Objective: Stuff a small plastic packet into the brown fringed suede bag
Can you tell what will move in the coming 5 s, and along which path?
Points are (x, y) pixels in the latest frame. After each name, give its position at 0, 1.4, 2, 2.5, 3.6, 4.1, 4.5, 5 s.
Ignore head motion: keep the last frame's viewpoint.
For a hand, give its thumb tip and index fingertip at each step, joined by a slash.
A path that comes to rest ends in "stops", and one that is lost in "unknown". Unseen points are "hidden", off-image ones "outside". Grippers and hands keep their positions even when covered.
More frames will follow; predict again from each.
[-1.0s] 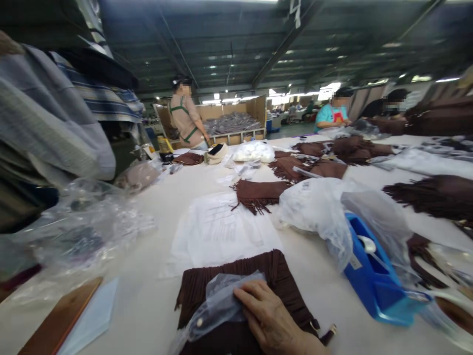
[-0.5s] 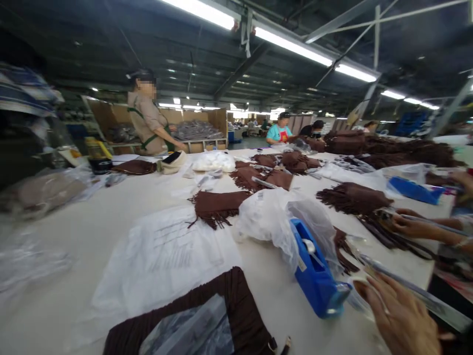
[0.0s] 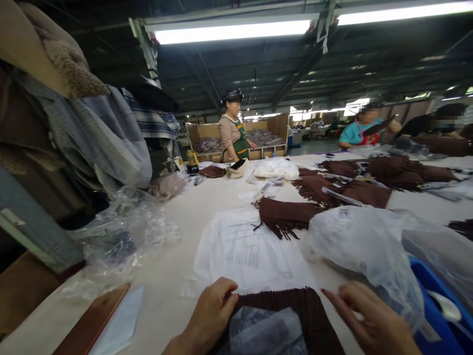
left hand: (236, 295)/(240, 295) (254, 279)/(253, 270) (244, 273)/(248, 279) (252, 275)/(255, 276) (195, 265)/(199, 269) (183, 270)/(184, 272) (192, 267)/(189, 262) (209, 267)/(206, 268)
right hand: (319, 293)/(323, 296) (304, 251)/(299, 255) (271, 269)/(271, 274) (272, 275)/(271, 272) (298, 250)/(293, 252) (291, 248)/(287, 244) (294, 252)/(290, 244) (304, 265)/(303, 260)

